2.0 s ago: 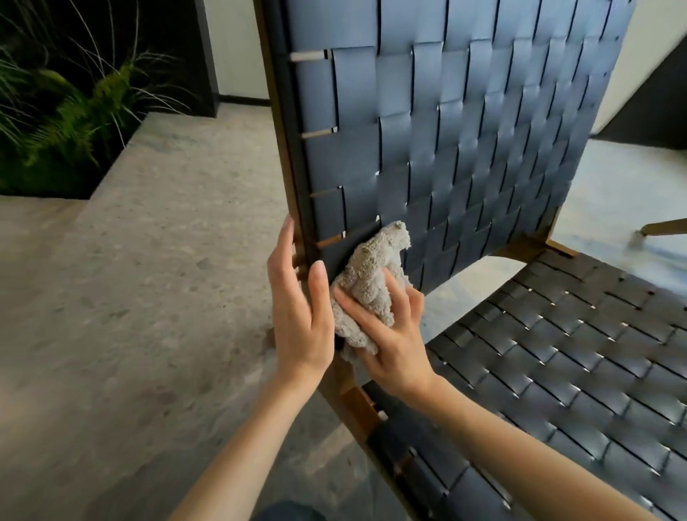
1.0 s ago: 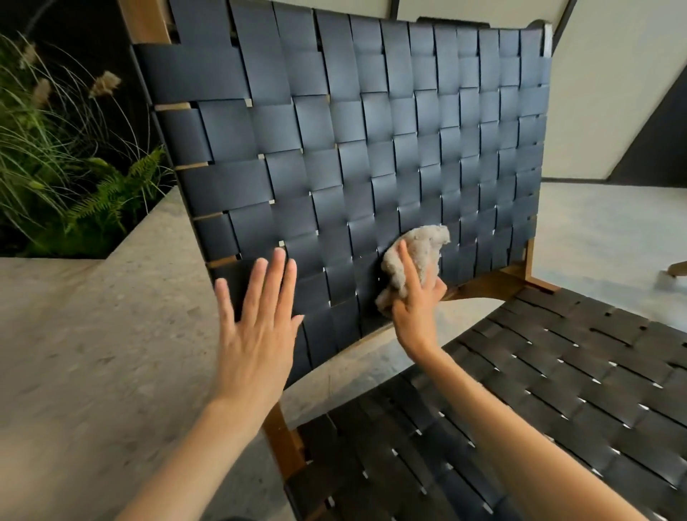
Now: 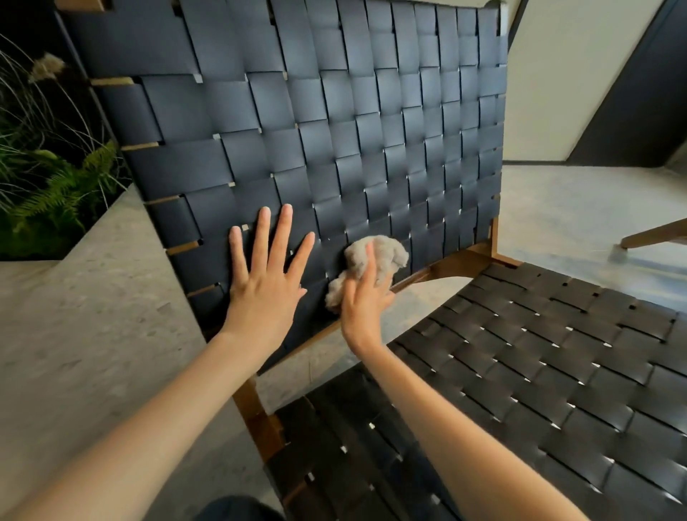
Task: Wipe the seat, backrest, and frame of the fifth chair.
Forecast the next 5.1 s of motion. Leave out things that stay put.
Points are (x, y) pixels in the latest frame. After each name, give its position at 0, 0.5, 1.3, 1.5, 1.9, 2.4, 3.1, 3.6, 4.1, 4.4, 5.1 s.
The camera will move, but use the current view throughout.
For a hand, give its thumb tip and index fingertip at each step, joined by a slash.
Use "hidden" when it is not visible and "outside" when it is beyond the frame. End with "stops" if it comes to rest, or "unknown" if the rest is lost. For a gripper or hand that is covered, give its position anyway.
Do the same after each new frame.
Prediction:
gray fluffy cleaning cloth: (366, 269) (238, 357) (254, 431) (261, 448) (207, 396) (193, 394) (202, 381) (222, 382) (213, 393) (227, 393) (227, 390)
left hand: (302, 283)/(309, 224) (180, 330)/(214, 304) (190, 342)/(195, 309) (189, 342)/(196, 307) (165, 452)/(197, 380) (141, 392)/(174, 362) (156, 356)/(173, 344) (224, 381)/(242, 345) (224, 402)/(231, 365) (222, 399)/(239, 366) (226, 400)/(242, 378)
right hand: (354, 276)/(371, 239) (227, 390)/(230, 338) (245, 432)/(253, 411) (246, 446)/(265, 427) (209, 438)/(207, 393) (193, 435)/(191, 395) (231, 382)/(243, 365) (225, 382)/(242, 383) (218, 411)/(216, 413) (230, 412)/(244, 420) (229, 405)/(221, 409)

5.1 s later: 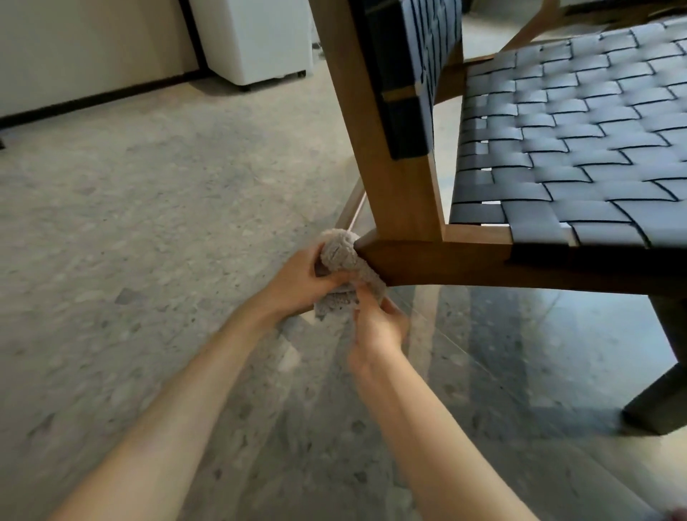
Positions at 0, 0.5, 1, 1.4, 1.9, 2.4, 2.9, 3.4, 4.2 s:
gray fluffy cleaning cloth: (346, 269) (297, 284) (298, 291) (361, 247) (409, 258) (561, 236) outside outside outside
left hand: (354, 277)/(354, 247) (302, 305)/(293, 270) (308, 304)/(303, 272) (376, 263)/(355, 213) (439, 273)/(387, 224) (582, 278)/(560, 202) outside outside outside
right hand: (355, 285)/(354, 289) (297, 316)/(310, 311) (309, 315)/(315, 306) (384, 286)/(388, 287) (469, 277)/(476, 275) (675, 308)/(674, 287) outside outside outside

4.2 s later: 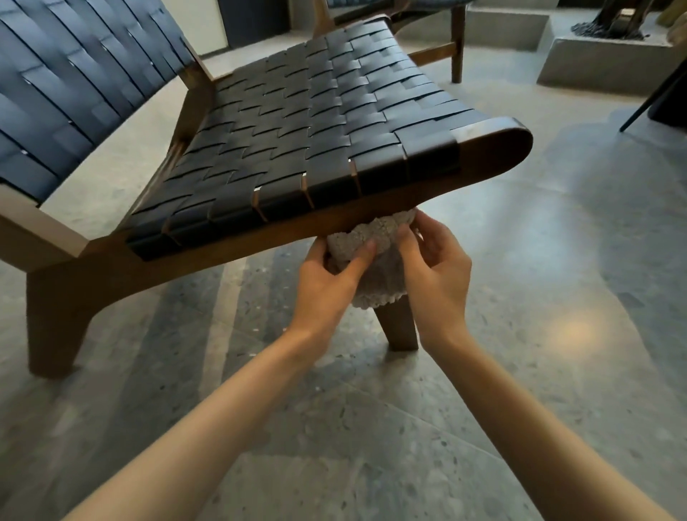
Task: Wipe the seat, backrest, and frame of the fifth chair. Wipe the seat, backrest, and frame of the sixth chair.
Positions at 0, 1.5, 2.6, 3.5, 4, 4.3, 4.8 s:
gray fluffy cleaning cloth: (372, 256) (374, 258) (343, 364) hidden hidden hidden hidden
left hand: (375, 241)/(348, 222) (356, 239)/(329, 226) (337, 346)/(338, 329) unknown
right hand: (401, 228)/(408, 205) (394, 233)/(401, 212) (373, 370)/(364, 347) unknown

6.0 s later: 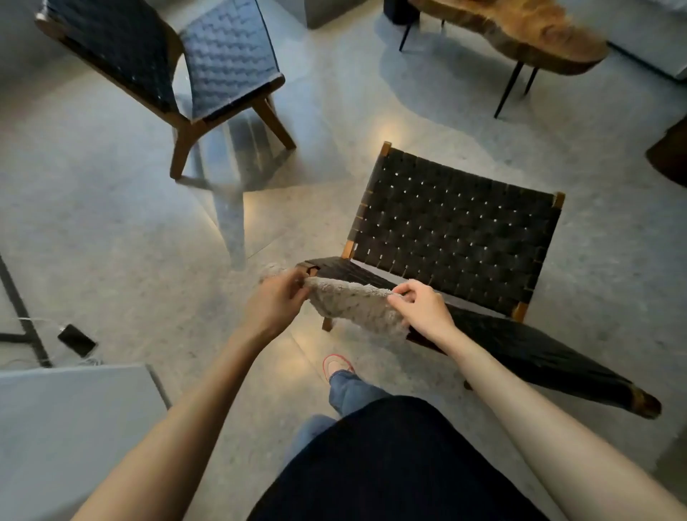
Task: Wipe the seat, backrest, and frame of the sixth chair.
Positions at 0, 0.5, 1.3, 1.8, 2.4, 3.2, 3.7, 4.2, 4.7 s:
gray fluffy cleaning cloth: (352, 303) (336, 287) (357, 300) (541, 371) (595, 380) (608, 396) (473, 346) (315, 282) (319, 282)
left hand: (310, 288)/(310, 282) (310, 302)/(332, 272) (331, 321)/(354, 285) (521, 391)/(544, 349) (610, 399)/(590, 362) (562, 384)/(593, 360) (412, 343)/(432, 319) (292, 276)/(292, 259) (310, 269)/(313, 251)
right hand: (387, 294)/(389, 294) (389, 293)/(394, 291) (416, 315)/(419, 311) (631, 392)/(632, 388) (620, 387)/(643, 367) (638, 382)/(643, 381) (488, 348)/(501, 330) (326, 290)/(338, 255) (325, 291)/(336, 262)

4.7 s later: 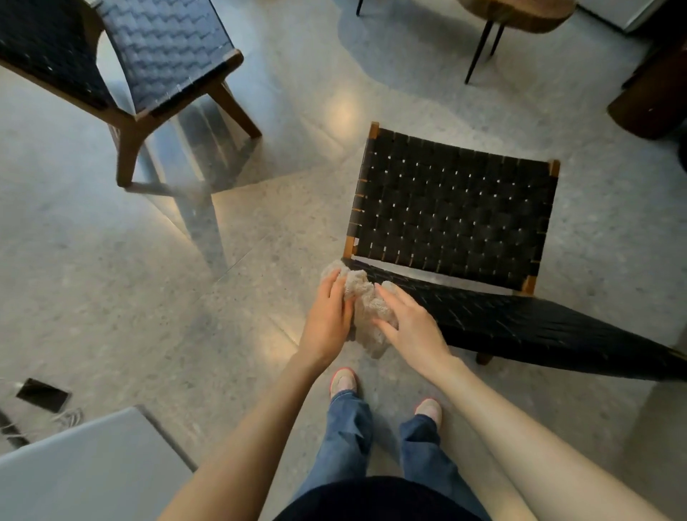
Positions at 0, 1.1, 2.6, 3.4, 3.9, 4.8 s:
gray fluffy cleaning cloth: (363, 305) (403, 439) (342, 280) (343, 302) (354, 326) (381, 302)
left hand: (351, 292)/(346, 269) (382, 435)/(376, 410) (341, 283)/(340, 269) (338, 297)/(329, 289) (350, 327)/(349, 322) (341, 292)/(334, 278)
right hand: (373, 315)/(377, 277) (434, 450)/(433, 443) (349, 286)/(355, 270) (350, 303)/(358, 294) (366, 325)/(375, 312) (356, 293)/(365, 284)

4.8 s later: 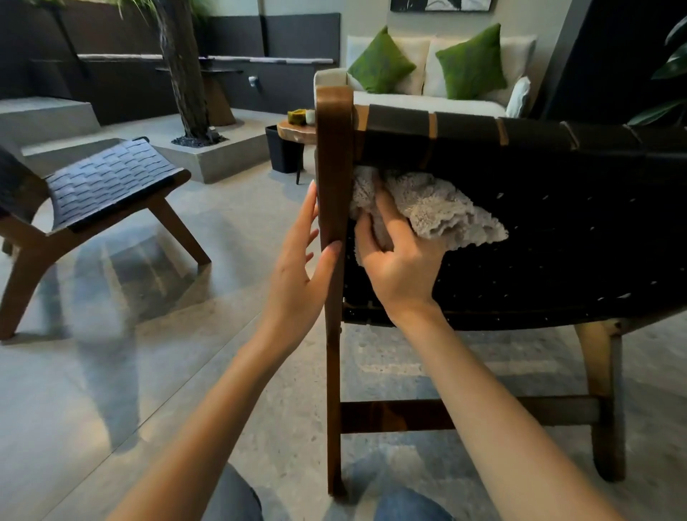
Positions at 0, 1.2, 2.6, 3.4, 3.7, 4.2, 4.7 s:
gray fluffy cleaning cloth: (421, 209) (398, 285) (374, 296) (390, 317) (387, 303) (397, 205) (380, 302)
left hand: (337, 243)/(318, 184) (335, 244)/(311, 191) (332, 249)/(313, 201) (333, 248)/(313, 199) (332, 248)/(310, 197) (332, 248)/(313, 199) (333, 249)/(313, 204)
right hand: (367, 206)/(379, 185) (398, 301)/(392, 272) (362, 312)/(355, 285) (376, 358)/(376, 332) (386, 322)/(376, 293) (384, 201)/(391, 179) (365, 305)/(357, 292)

